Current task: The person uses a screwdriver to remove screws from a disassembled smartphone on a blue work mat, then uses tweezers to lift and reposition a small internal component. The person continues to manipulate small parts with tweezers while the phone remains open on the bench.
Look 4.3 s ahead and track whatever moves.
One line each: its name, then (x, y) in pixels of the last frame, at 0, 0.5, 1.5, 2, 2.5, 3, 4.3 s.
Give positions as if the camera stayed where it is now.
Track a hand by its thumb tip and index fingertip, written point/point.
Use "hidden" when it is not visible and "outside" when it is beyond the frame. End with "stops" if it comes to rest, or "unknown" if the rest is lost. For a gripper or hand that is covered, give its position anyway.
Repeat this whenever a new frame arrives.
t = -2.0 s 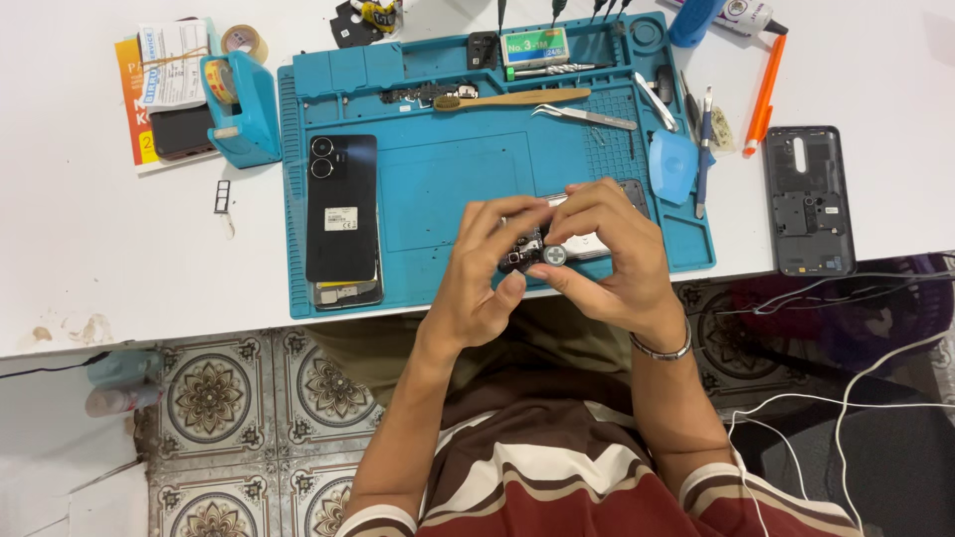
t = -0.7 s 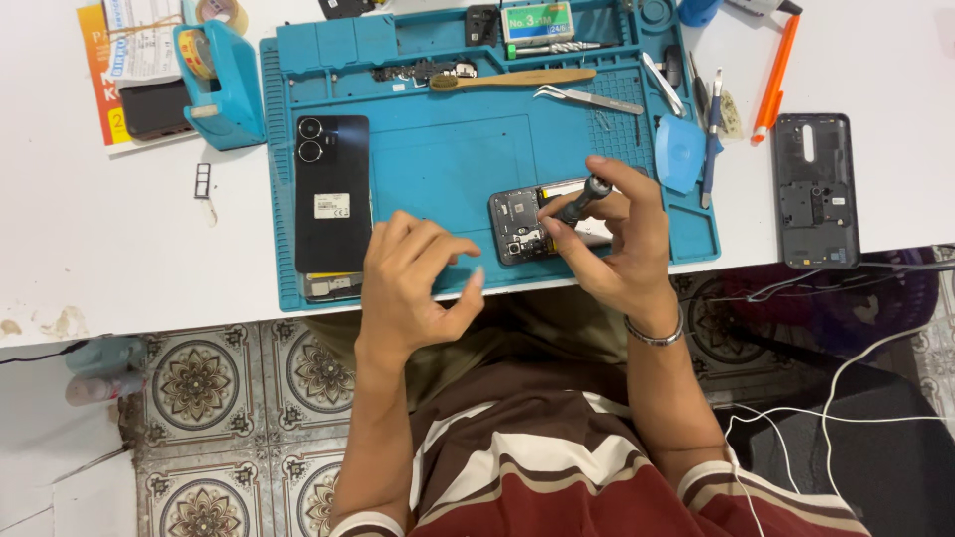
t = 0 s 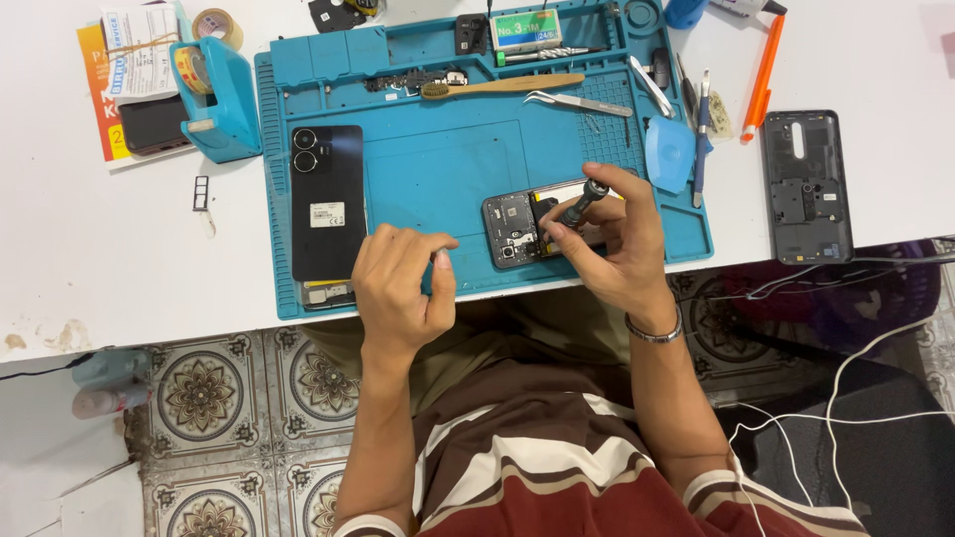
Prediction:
dark precision screwdriver with silver cap: (575, 209) (516, 221) (548, 234) (539, 250) (547, 235) (535, 241) (567, 220)
left hand: (445, 251)/(449, 249) (479, 259)/(468, 254) (464, 232)/(445, 235) (466, 229)/(440, 225) (450, 213)/(449, 211) (490, 283)/(518, 242) (510, 255)/(497, 237)
right hand: (556, 227)/(591, 168) (494, 242)/(529, 178) (516, 247)/(567, 210) (510, 252)/(552, 226) (518, 255)/(560, 223) (525, 244)/(539, 223) (597, 205)/(615, 197)

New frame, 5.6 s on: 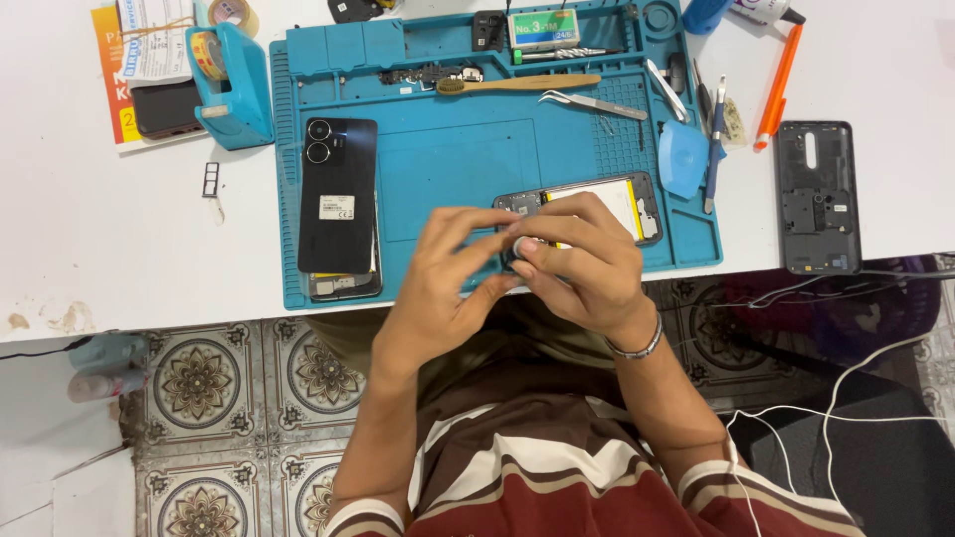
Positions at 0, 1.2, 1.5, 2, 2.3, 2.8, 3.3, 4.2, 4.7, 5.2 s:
dark precision screwdriver with silver cap: (522, 249) (525, 212) (552, 208) (554, 210) (552, 210) (539, 225) (534, 228) (570, 191) (552, 194) (535, 202)
left hand: (512, 282)/(512, 241) (474, 244)/(472, 261) (511, 277)/(485, 238) (486, 241)/(480, 231) (480, 234)/(477, 225) (486, 213)/(500, 193) (503, 230)/(498, 247) (498, 231)/(492, 226) (490, 221)/(485, 213) (489, 215)/(471, 216)
right hand: (514, 258)/(530, 246) (514, 240)/(536, 187) (540, 228)/(586, 177) (541, 217)/(581, 184) (536, 217)/(574, 187) (519, 242)/(552, 215) (522, 236)/(549, 234) (554, 197)/(602, 161) (535, 203)/(583, 166) (517, 212)/(555, 178)

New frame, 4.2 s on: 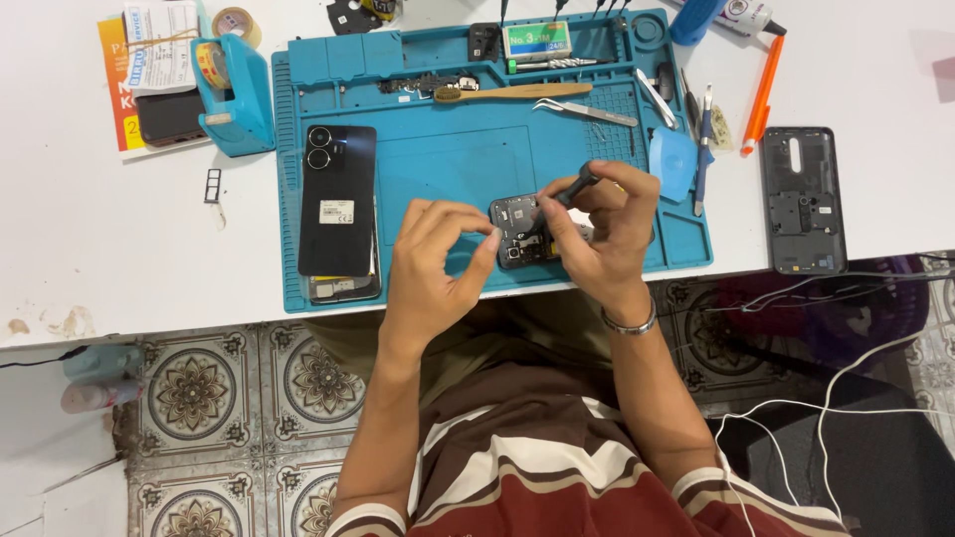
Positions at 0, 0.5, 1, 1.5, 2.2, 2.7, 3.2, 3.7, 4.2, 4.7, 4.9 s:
dark precision screwdriver with silver cap: (564, 195) (546, 199) (530, 207) (517, 209) (512, 219) (506, 217) (513, 221) (516, 221) (546, 206) (540, 198) (536, 198)
left hand: (495, 235)/(488, 230) (486, 225)/(482, 218) (485, 220)/(467, 222) (474, 213)/(484, 206) (518, 238)/(500, 227) (504, 239)/(482, 235) (461, 227)/(478, 216) (437, 214)/(479, 204) (504, 259)/(484, 225) (468, 231)/(463, 224) (462, 224)/(462, 214)
right hand: (549, 202)/(594, 166) (530, 207)/(576, 171) (513, 217)/(549, 182) (498, 233)/(514, 193) (506, 222)/(530, 225) (503, 211)/(521, 211) (484, 241)/(512, 206) (478, 233)/(520, 205) (547, 200)/(580, 176) (534, 185)/(565, 174) (524, 183)/(558, 175)

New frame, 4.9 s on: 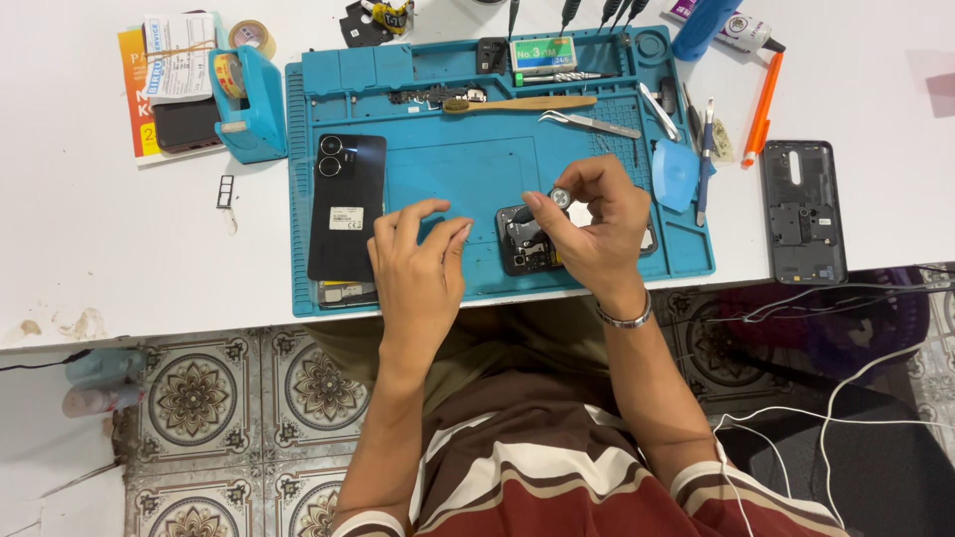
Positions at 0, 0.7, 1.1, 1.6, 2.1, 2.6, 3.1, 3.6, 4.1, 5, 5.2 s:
dark precision screwdriver with silver cap: (540, 207) (518, 204) (521, 202) (522, 200) (529, 198) (514, 190) (550, 177) (530, 176) (514, 180) (505, 196) (503, 213)
left hand: (468, 231)/(467, 222) (528, 219)/(507, 202) (519, 224)/(514, 202) (441, 194)/(464, 242) (427, 203)/(449, 244) (467, 211)/(472, 229) (504, 225)/(497, 213) (482, 209)/(470, 208) (478, 207)/(476, 205) (497, 216)/(498, 185) (514, 230)/(477, 209)
right hand: (529, 193)/(562, 185) (521, 193)/(516, 178) (498, 202)/(528, 182) (494, 203)/(530, 182) (505, 202)/(540, 177) (498, 210)/(514, 162) (537, 181)/(578, 135) (513, 186)/(534, 139) (494, 194)/(518, 146) (504, 194)/(501, 163) (482, 228)/(502, 195)

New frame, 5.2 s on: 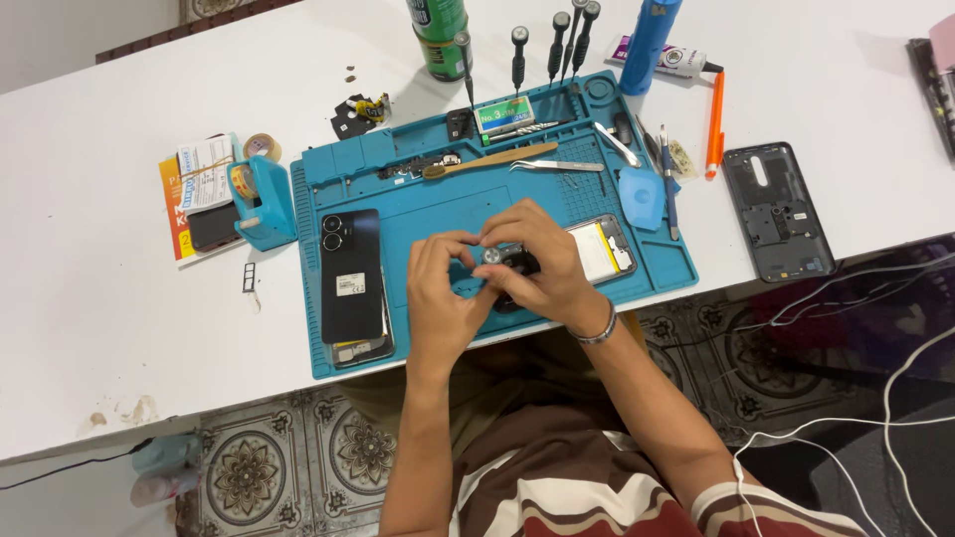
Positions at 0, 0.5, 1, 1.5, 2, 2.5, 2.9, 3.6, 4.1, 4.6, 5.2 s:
dark precision screwdriver with silver cap: (492, 257) (492, 250) (492, 246) (519, 232) (531, 219) (509, 221) (514, 220) (511, 231) (512, 231) (511, 224) (522, 228)
left hand: (511, 271)/(473, 257) (509, 283)/(482, 256) (523, 285)/(474, 278) (495, 261)/(487, 253) (471, 247)/(471, 242) (504, 250)/(502, 224) (525, 263)/(485, 239) (505, 251)/(507, 233) (504, 248)/(508, 231) (509, 246)/(497, 239) (487, 257)/(494, 227)
right hand: (477, 274)/(489, 241) (468, 264)/(494, 233) (477, 256)/(494, 230) (528, 221)/(546, 203) (523, 205)/(544, 192) (500, 217)/(503, 197) (501, 216)/(516, 200) (500, 233)/(510, 211) (495, 232)/(509, 210) (500, 220)/(509, 199) (498, 230)/(523, 208)

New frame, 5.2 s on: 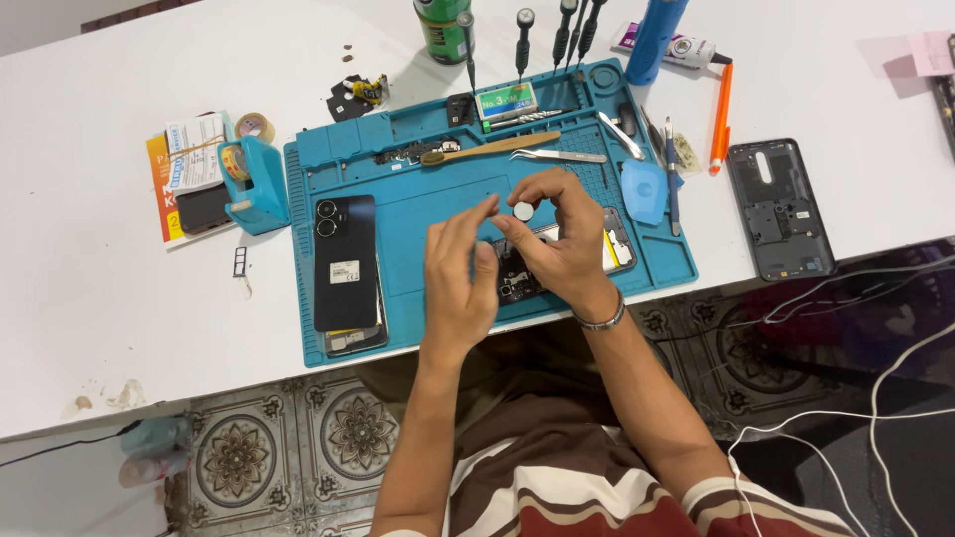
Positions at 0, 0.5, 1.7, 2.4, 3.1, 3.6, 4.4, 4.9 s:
dark precision screwdriver with silver cap: (521, 219) (531, 218) (548, 212) (541, 211) (532, 214) (531, 213) (517, 221) (522, 230)
left hand: (485, 248)/(492, 217) (436, 243)/(474, 272) (474, 231)/(470, 227) (487, 232)/(480, 225) (521, 243)/(518, 219) (521, 238)/(519, 217) (495, 260)/(514, 226) (459, 228)/(480, 245)
right hand: (496, 220)/(522, 198) (514, 212)/(539, 195) (537, 194)/(565, 189) (528, 191)/(557, 187) (516, 204)/(546, 192) (517, 201)/(544, 188) (505, 216)/(520, 202) (505, 217)/(528, 202)

